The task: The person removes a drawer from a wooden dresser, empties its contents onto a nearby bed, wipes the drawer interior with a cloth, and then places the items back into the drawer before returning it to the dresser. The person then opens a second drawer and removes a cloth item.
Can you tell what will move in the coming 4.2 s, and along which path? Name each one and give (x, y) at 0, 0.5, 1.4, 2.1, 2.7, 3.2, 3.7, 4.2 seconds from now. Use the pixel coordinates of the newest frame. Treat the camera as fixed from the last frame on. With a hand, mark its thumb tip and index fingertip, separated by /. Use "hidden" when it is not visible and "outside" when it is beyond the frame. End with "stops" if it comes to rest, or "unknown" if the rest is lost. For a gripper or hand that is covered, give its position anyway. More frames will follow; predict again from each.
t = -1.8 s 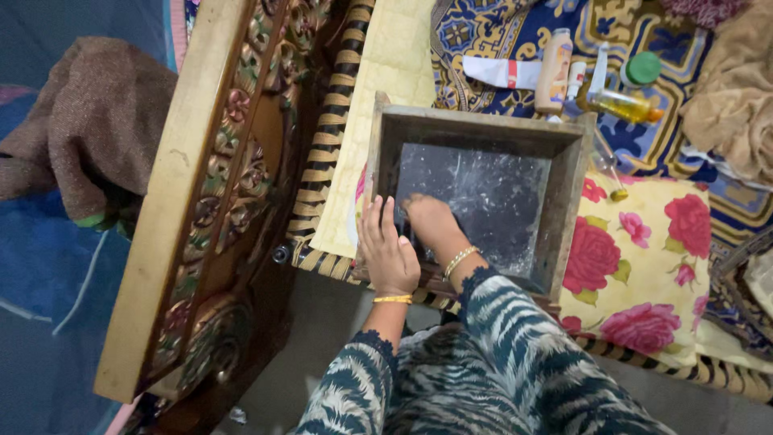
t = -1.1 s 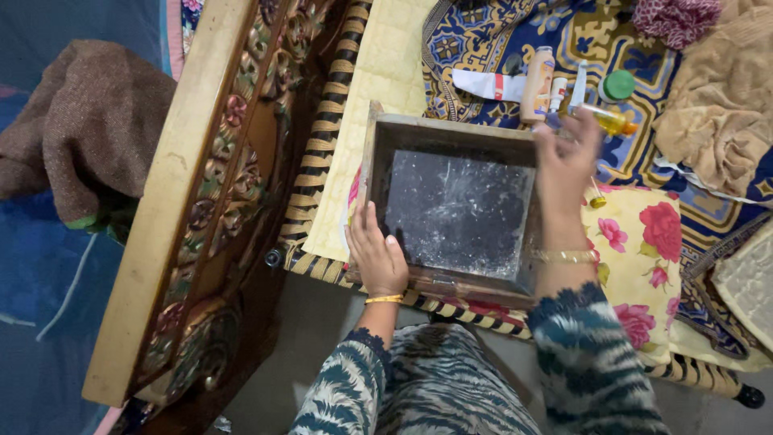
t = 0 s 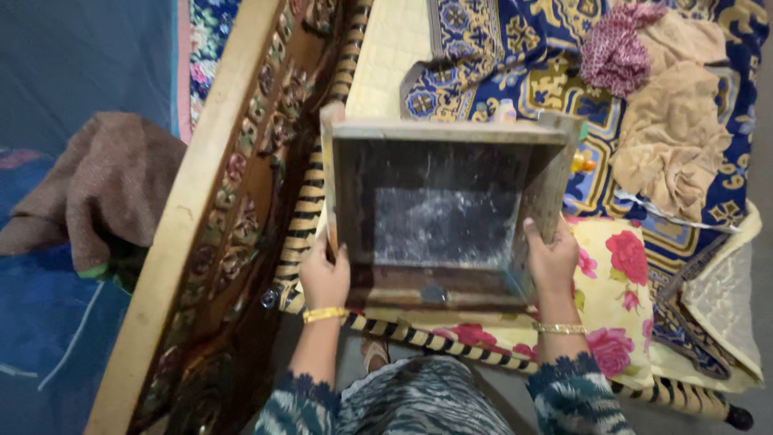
wooden drawer: (444, 211) (440, 229) (410, 206) (410, 206) (410, 206) (410, 206) (410, 206) (449, 199)
pink and white patterned cloth: (617, 51) (617, 51) (617, 51) (617, 51) outside outside outside (583, 161)
left hand: (342, 246)/(328, 222) (366, 252)/(357, 238) (497, 263)/(467, 221) (548, 138)/(538, 94) (543, 104)/(531, 74) (536, 64)/(520, 14) (558, 88)/(533, 49) (429, 183)/(403, 156)
right hand: (527, 219)/(534, 204) (512, 219)/(525, 208) (580, 171)/(586, 162) (563, 85)/(589, 70) (560, 53)/(580, 38) (582, 43)/(595, 43) (569, 86)/(556, 67) (490, 193)/(495, 169)

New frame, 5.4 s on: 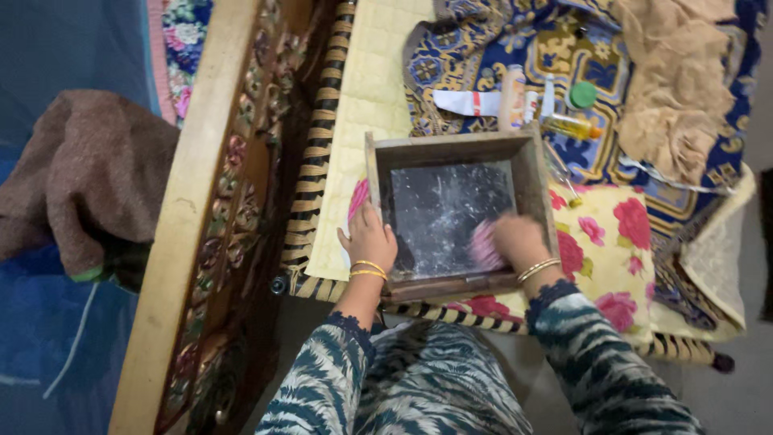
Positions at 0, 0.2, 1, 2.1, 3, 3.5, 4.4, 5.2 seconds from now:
wooden drawer: (459, 215) (453, 214) (449, 215) (454, 212) (454, 216) (463, 217) (474, 202) (474, 202)
pink and white patterned cloth: (488, 244) (484, 198) hidden (447, 220) (585, 198) (622, 269) (603, 242) (603, 242)
clear oil bottle with yellow cap: (557, 167) (557, 167) (557, 167) (557, 167) (557, 167) (557, 167) (563, 159) (636, 113)
left hand: (387, 227)/(363, 200) (388, 228)/(363, 201) (379, 228)/(360, 200) (385, 218)/(362, 201) (386, 223)/(365, 212) (392, 226)/(369, 208) (447, 208)/(432, 177) (430, 189)/(419, 158)
right hand: (500, 230)/(503, 230) (482, 224)/(487, 204) (489, 244)/(497, 237) (459, 212)/(458, 197) (578, 205)/(589, 191) (639, 256)/(647, 255) (569, 198)/(588, 185) (658, 131)/(678, 120)

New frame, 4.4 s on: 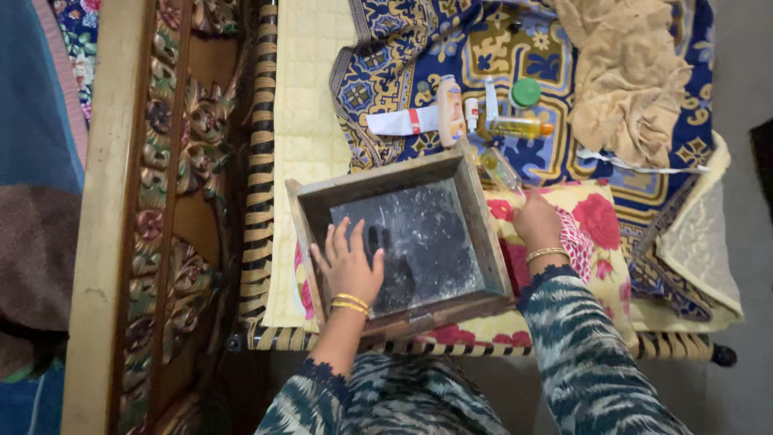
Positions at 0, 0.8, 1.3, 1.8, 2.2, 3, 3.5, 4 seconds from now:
clear oil bottle with yellow cap: (502, 173) (534, 143) (354, 280) (338, 298) (336, 302) (339, 285) stops
left hand: (381, 253)/(360, 224) (356, 239)/(336, 212) (318, 270)/(303, 262) (310, 280)/(300, 264) (312, 279)/(303, 264) (319, 267)/(285, 252) (414, 270)/(397, 221) (405, 276)/(391, 218)
right hand: (514, 211)/(532, 194) (557, 158)/(574, 144) (363, 229)/(363, 220) (333, 251)/(341, 238) (336, 268)/(334, 241) (347, 311)/(358, 279) (515, 154)/(518, 150) (505, 144)/(514, 113)

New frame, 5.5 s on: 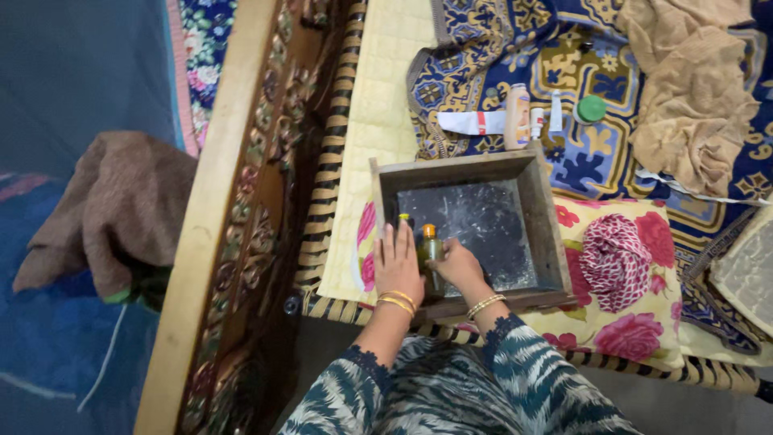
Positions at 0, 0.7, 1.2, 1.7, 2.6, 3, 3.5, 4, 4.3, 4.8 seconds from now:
wooden drawer: (469, 234) (469, 234) (462, 235) (476, 259) stops
yellow oil bottle with orange cap: (431, 256) (426, 265) (430, 273) stops
peach talcum powder bottle: (517, 117) (517, 117) (517, 117) (517, 117) (517, 117) (524, 105) (536, 99) (491, 253) (472, 276) (463, 276)
left hand: (418, 272)/(402, 231) (394, 265)/(373, 243) (390, 264)/(371, 244) (389, 267)/(376, 243) (475, 267)/(477, 242) (471, 265)/(471, 244) (469, 264)/(470, 243) (446, 260)/(445, 231) (434, 274)/(428, 229) (429, 289)/(428, 233)
right hand: (429, 266)/(447, 251) (427, 269)/(440, 251) (530, 225)/(551, 212) (555, 279)/(578, 263) (523, 164)/(539, 145) (510, 133)/(532, 117) (521, 116)/(521, 99) (484, 265)/(485, 253) (472, 284)/(482, 275) (460, 291)/(479, 279)

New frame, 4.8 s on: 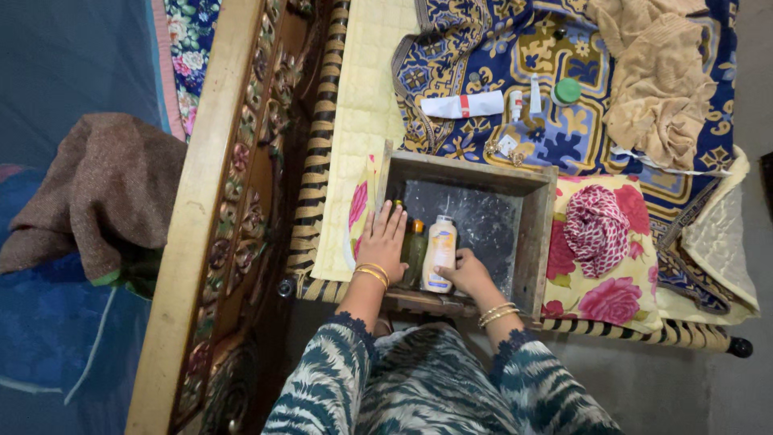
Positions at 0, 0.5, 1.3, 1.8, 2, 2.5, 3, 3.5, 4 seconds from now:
yellow oil bottle with orange cap: (414, 254) (415, 228) (420, 230) (416, 229) (410, 228) (411, 230) (410, 232) (404, 249) (404, 249)
peach talcum powder bottle: (440, 255) (437, 256) (437, 253) (437, 247) (434, 245) (433, 244) (439, 249) (449, 253) (462, 252)
left hand: (404, 267)/(401, 212) (421, 257)/(402, 227) (419, 240)/(410, 230) (418, 246)/(412, 229) (417, 240)/(412, 233) (422, 253)/(412, 231) (415, 251)/(413, 226) (412, 242)/(401, 204) (416, 247)/(405, 205)
right hand: (437, 269)/(456, 257) (431, 272)/(455, 260) (432, 276)/(451, 262) (424, 266)/(443, 254) (423, 272)/(442, 256) (426, 269)/(439, 257) (432, 269)/(448, 257) (437, 266)/(450, 249) (442, 273)/(462, 244)

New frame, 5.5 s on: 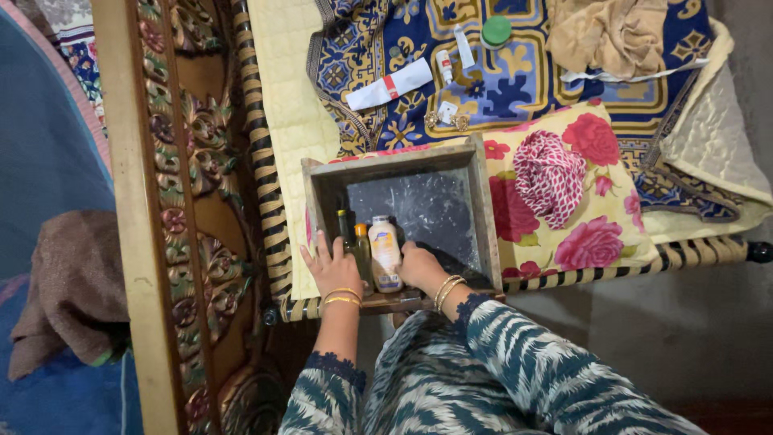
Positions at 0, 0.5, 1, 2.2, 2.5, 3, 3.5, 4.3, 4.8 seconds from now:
small jar with green lid: (496, 31) (496, 31) (496, 31) (465, 31) (464, 38) (463, 49) (461, 63) (423, 264) (437, 286)
small white tube with red label: (444, 65) (444, 65) (444, 65) (444, 65) (413, 67) (419, 76) (390, 44) (392, 236) (400, 256)
slim pale blue-white tube: (464, 48) (464, 48) (464, 48) (464, 48) (464, 48) (438, 40) (476, 21) (419, 225) (416, 255)
left hand: (364, 285)/(347, 260) (354, 258)/(348, 252) (396, 185)/(382, 145) (419, 115)/(417, 78) (412, 87)/(420, 69) (413, 82)/(414, 81) (400, 60)/(397, 50) (398, 247)/(388, 236) (404, 265)/(394, 257)
right hand: (396, 268)/(407, 252) (395, 266)/(404, 247) (407, 171)/(410, 170) (464, 57)/(457, 23) (454, 71)/(461, 59) (433, 74)/(435, 49) (474, 40)/(476, 29) (425, 239)/(420, 242) (426, 262)/(419, 255)

